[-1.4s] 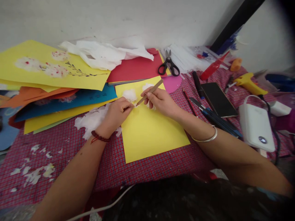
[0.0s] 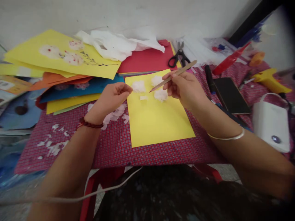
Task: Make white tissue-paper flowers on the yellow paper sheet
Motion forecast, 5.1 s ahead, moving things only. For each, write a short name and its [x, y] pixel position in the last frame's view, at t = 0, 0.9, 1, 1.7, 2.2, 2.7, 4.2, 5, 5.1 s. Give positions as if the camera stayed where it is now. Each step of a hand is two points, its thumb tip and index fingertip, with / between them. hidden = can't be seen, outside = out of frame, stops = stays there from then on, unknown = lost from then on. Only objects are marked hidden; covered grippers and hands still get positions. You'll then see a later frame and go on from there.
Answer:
metal tweezers: [172, 76] [172, 85] [175, 84] [175, 85] [170, 88] [162, 90] [171, 88] [161, 92] [161, 91]
small white tissue piece: hidden [136, 106] [145, 103] [142, 101] [145, 101] [146, 118] [146, 100] stops
left hand: [128, 94]/[131, 94] [133, 109]/[133, 112] [142, 106]/[140, 109] [140, 103]/[138, 106] [143, 103]/[142, 106] [145, 120]/[143, 122] [145, 103]/[143, 106] stops
right hand: [168, 70]/[163, 79] [167, 79]/[164, 87] [168, 79]/[165, 86] [171, 80]/[162, 87] [164, 87]/[157, 91] [158, 92]/[152, 92] [166, 89]/[159, 90] [158, 93]/[153, 95] [157, 92]/[153, 94]

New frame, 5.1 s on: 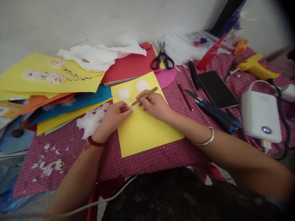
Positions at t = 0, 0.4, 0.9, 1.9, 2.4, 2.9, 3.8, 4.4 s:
metal tweezers: [145, 96] [146, 95] [147, 96] [149, 96] [147, 95] [146, 95] [151, 91] [154, 91]
left hand: [131, 112]/[128, 114] [131, 108]/[127, 110] [129, 100]/[125, 102] [126, 103]/[126, 105] [121, 110]/[126, 108] [121, 111]/[129, 107] [121, 105]/[118, 107] [105, 131]/[107, 115]
right hand: [141, 98]/[137, 101] [142, 94]/[140, 96] [144, 96]/[141, 99] [144, 96]/[143, 99] [143, 95]/[140, 97] [142, 95]/[140, 97] [145, 88]/[145, 92] [147, 89]/[146, 93]

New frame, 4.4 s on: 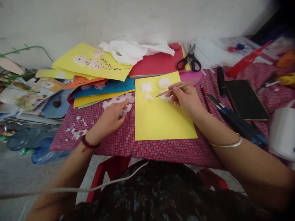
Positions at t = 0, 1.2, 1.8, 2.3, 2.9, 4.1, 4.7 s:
metal tweezers: [177, 88] [180, 85] [180, 86] [169, 91] [167, 91] stops
small white tissue piece: hidden [155, 96] [152, 96] [153, 97] [149, 96] stops
left hand: [124, 115]/[129, 102] [153, 97]/[158, 91] [150, 95]/[154, 90] [153, 91]/[153, 85] [142, 107]/[143, 109] [125, 103]/[133, 102] [129, 104]/[126, 103]
right hand: [171, 85]/[170, 89] [173, 84]/[171, 87] [172, 85]/[169, 87] [164, 91]/[162, 93] [163, 89]/[162, 92] [160, 91]/[159, 95] [160, 91]/[159, 94]

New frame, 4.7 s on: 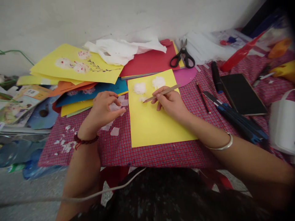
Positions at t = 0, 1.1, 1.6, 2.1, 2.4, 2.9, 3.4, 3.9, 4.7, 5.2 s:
metal tweezers: [161, 94] [164, 93] [161, 94] [162, 92] [161, 92] [161, 92] [155, 96] [153, 98] [161, 92] [159, 92]
small white tissue piece: hidden [137, 109] [134, 106] [138, 101] [137, 101] [139, 103] [141, 101] [142, 99] stops
left hand: [122, 109]/[119, 107] [136, 105]/[134, 100] [135, 103]/[138, 99] [133, 99]/[135, 102] [135, 99]/[137, 100] [139, 100]/[140, 102] [142, 98]/[143, 100] [136, 96]/[140, 93] [123, 108]/[124, 106] [126, 99]/[126, 104]
right hand: [155, 93]/[153, 96] [158, 92]/[156, 95] [155, 93]/[152, 96] [156, 91]/[154, 93] [154, 92]/[152, 94] [154, 92]/[152, 94] [149, 98]/[147, 100] [148, 100]/[146, 99] [156, 92]/[155, 95] [155, 91]/[153, 94]

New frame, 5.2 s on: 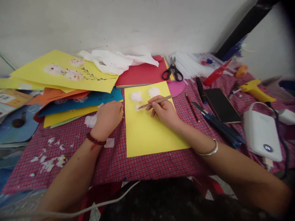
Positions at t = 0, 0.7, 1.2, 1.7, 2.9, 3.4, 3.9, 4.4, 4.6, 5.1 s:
small white tissue piece: [123, 112] [127, 111] [139, 111] [138, 110] [139, 108] [139, 108] [139, 108] [139, 108] [139, 108] hidden
small white tissue piece: hidden hidden hidden hidden [114, 109] [119, 108] [125, 107] [127, 112] [127, 113] [138, 112]
left hand: [121, 108]/[121, 113] [128, 110]/[127, 111] [137, 111]/[136, 113] [137, 109]/[136, 109] [116, 109]/[116, 110] [115, 105]/[117, 107] [125, 107]/[125, 108] [128, 112]/[125, 113] [127, 112]/[126, 114] [138, 112]/[139, 110]
right hand: [151, 101]/[149, 104] [151, 100]/[149, 102] [151, 99]/[149, 101] [149, 105]/[146, 107] [155, 100]/[155, 103] [153, 101]/[152, 104] [151, 100]/[150, 102] stops

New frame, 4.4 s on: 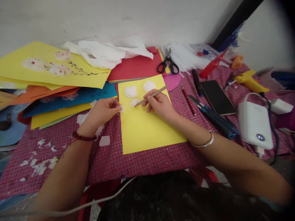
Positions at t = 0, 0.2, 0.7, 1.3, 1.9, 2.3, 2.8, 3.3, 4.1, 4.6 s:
metal tweezers: [151, 96] [149, 96] [151, 95] [153, 93] [145, 102] [145, 102] [149, 96] [153, 96] [150, 95] [149, 96]
small white tissue piece: [122, 109] [122, 109] [133, 108] [134, 104] stops
clump of white tissue pieces: hidden hidden hidden hidden hidden hidden hidden hidden [112, 107] [116, 117]
left hand: [123, 108]/[119, 110] [122, 109]/[120, 111] [133, 108]/[134, 106] [131, 104]/[132, 101] [131, 105]/[133, 103] [106, 96]/[107, 94] [106, 110]/[102, 112] [103, 105]/[100, 110] [118, 109]/[117, 99] [88, 98]/[84, 106]
right hand: [145, 94]/[145, 98] [144, 94]/[144, 97] [144, 94]/[144, 97] [146, 92]/[146, 95] [141, 104]/[138, 105] [140, 104]/[139, 105] [148, 89]/[150, 95] [153, 88]/[154, 95] [144, 91]/[146, 95] [147, 90]/[149, 94]

